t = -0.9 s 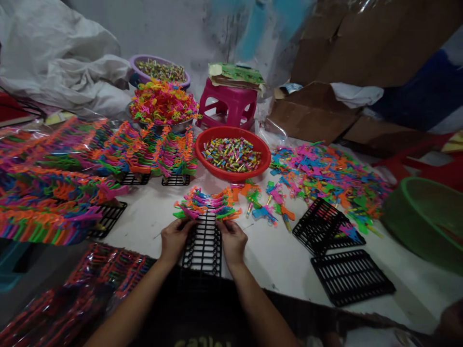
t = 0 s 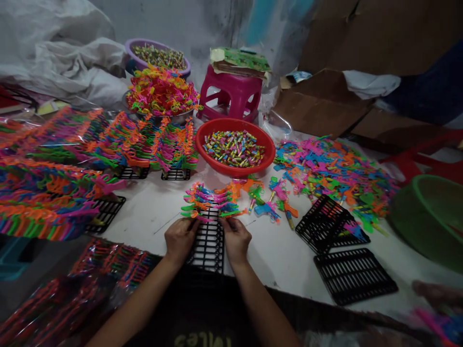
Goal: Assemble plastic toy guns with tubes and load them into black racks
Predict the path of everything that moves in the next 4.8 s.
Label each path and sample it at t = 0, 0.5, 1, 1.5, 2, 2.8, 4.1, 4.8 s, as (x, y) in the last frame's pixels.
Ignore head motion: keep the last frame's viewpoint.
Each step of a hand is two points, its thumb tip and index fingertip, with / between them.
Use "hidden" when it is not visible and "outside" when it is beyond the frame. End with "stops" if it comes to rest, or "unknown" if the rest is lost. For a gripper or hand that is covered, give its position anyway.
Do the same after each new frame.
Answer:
pink and green toy gun: (194, 214) (193, 210) (189, 205) (190, 204) (190, 204) (190, 204) hidden hidden
green and orange toy gun: (230, 213) (225, 210) (223, 205) (224, 205) (224, 205) (224, 205) hidden hidden
blue toy gun: (265, 209) (265, 209) (265, 209) (264, 217) (249, 224) (289, 214) (223, 207) (222, 206)
green toy gun: (255, 194) (255, 194) (255, 194) (255, 194) (255, 194) (248, 226) (191, 204) (190, 203)
left hand: (199, 220)/(196, 220) (201, 216)/(197, 215) (195, 215)/(193, 211) (206, 236)/(210, 229) (226, 230)/(231, 225) (233, 234)/(232, 232) (198, 211)/(191, 215) (197, 211)/(194, 212)
right hand: (221, 219)/(224, 220) (219, 218)/(222, 220) (230, 208)/(231, 208) (266, 206)/(266, 205) (249, 230)/(242, 226) (271, 229)/(273, 236) (215, 213)/(216, 213) (218, 218)/(214, 214)

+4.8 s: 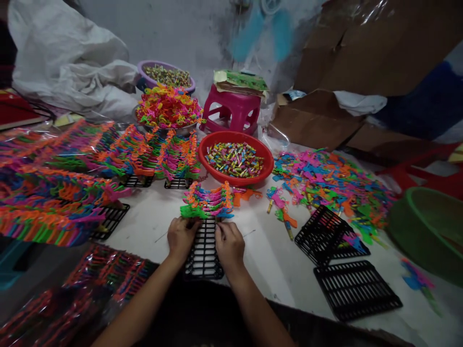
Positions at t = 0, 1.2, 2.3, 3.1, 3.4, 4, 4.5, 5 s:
blue toy gun: (223, 215) (207, 210) (207, 210) hidden hidden hidden hidden hidden
green toy gun: (192, 212) (172, 208) (170, 207) hidden hidden hidden hidden hidden
orange and green toy gun: (237, 198) (243, 202) (150, 228) (172, 213) (166, 217) (173, 209) (167, 211) (167, 211)
orange and pink toy gun: (251, 195) (262, 200) (246, 207) (197, 208) stops
pink and blue toy gun: (275, 197) (275, 197) (275, 197) (275, 197) (275, 197) (266, 196) (230, 213) (227, 218)
green and orange toy gun: (288, 221) (288, 221) (288, 221) (288, 221) (288, 221) (288, 222) (258, 233) (248, 234)
left hand: (199, 220)/(195, 221) (179, 220)/(177, 219) (168, 225)/(170, 222) (178, 218)/(176, 221) (176, 220)/(174, 224) (178, 217)/(176, 218) (176, 218)/(173, 220) (176, 219)/(172, 218)
right hand: (219, 227)/(215, 224) (256, 205)/(261, 208) (245, 214)/(247, 220) (197, 219)/(198, 218) (198, 218)/(199, 219) (268, 196)/(273, 195) (234, 215)/(238, 206) (258, 237)/(252, 230)

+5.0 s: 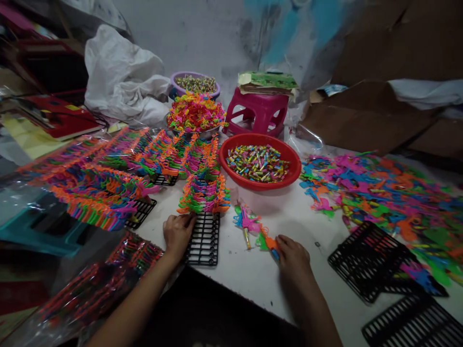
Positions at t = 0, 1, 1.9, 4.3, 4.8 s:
pink and blue toy gun: (246, 223) (188, 231) (192, 216) hidden hidden
green and orange toy gun: (268, 243) (250, 224) (220, 212) hidden hidden
left hand: (196, 217)/(193, 216) (194, 239)/(191, 233) (192, 218)/(190, 216) unknown
right hand: (280, 248)/(274, 239) (232, 229)/(235, 231) (213, 220)/(216, 223) (123, 279)/(116, 291) (124, 287)/(124, 295)

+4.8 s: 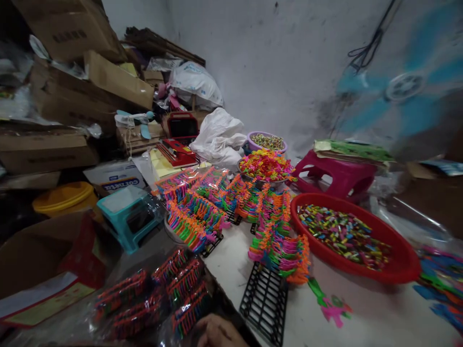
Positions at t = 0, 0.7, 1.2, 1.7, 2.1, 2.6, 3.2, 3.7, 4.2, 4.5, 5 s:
black plastic rack: (265, 295) (265, 288) (237, 278) (248, 275) stops
green and pink toy gun: (330, 305) (330, 305) (324, 290) (304, 301) (319, 304) (309, 285) (308, 319) (341, 325) (330, 315) (327, 317) (339, 318)
small shiny tube: hidden hidden hidden hidden (337, 242) (340, 309) (290, 300) (322, 322) (315, 316) (316, 320) (320, 324)
small pink tube: hidden hidden hidden hidden hidden (358, 308) (276, 299) (302, 315) (299, 314) (300, 320) (302, 323)
right hand: (210, 321)/(196, 329) outside (323, 310)/(322, 292) (322, 338)/(311, 324) (335, 248)/(333, 243) (337, 281)/(331, 283) (306, 329)/(305, 314) (343, 326)/(331, 329) (331, 312)/(328, 324) (325, 313)/(327, 329) (336, 312)/(334, 326)

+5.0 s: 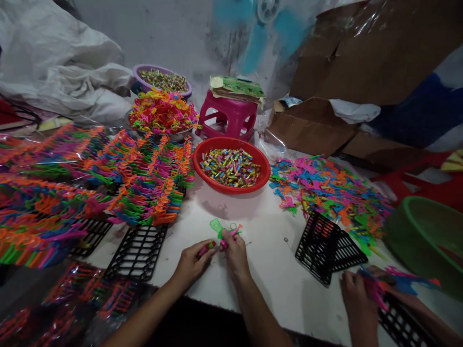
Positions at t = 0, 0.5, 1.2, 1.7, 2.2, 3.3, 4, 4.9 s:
green and pink toy gun: (225, 232) (220, 240) (218, 233) (219, 232) (215, 235) (215, 235) (215, 235) (217, 230)
orange and blue toy gun: hidden hidden (277, 194) (244, 245) (223, 253) (245, 244) (228, 250) (129, 247)
small pink tube: (203, 251) (208, 256) hidden hidden (203, 260) hidden (214, 263) hidden
left hand: (214, 251)/(216, 241) (216, 258)/(217, 244) (210, 240)/(209, 233) (212, 245)/(213, 239) (217, 257)/(217, 262) (208, 251)/(212, 258) (215, 261)/(220, 263) (123, 263)/(127, 254)
right hand: (222, 230)/(223, 238) (220, 235)/(224, 249) (270, 195)/(271, 191) (244, 251)/(251, 242) (233, 264)/(233, 255) (234, 249)/(232, 255) (222, 256)/(219, 259) (212, 235)/(218, 246)

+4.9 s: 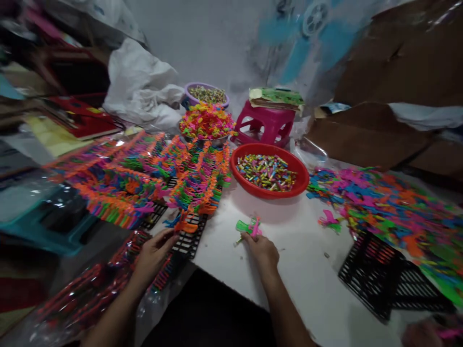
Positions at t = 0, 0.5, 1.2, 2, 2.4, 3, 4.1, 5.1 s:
green and pink toy gun: (250, 228) (275, 237) (214, 221) (220, 215) (209, 211) (205, 215) (203, 207) (201, 210)
orange and blue toy gun: (182, 226) (184, 222) (159, 212) (177, 212) (175, 212) (179, 215) (177, 205) hidden
left hand: (179, 236)/(179, 232) (179, 236)/(181, 226) (175, 219)/(171, 216) (182, 217)/(181, 217) (181, 216)/(179, 217) (182, 219)/(181, 220) (180, 220)/(178, 212) unknown
right hand: (246, 232)/(250, 244) (270, 246)/(273, 247) (205, 224)/(207, 224) (206, 220)/(210, 222) (198, 219)/(205, 224) (197, 220)/(204, 226) (198, 215)/(200, 218) (215, 225)/(218, 219)

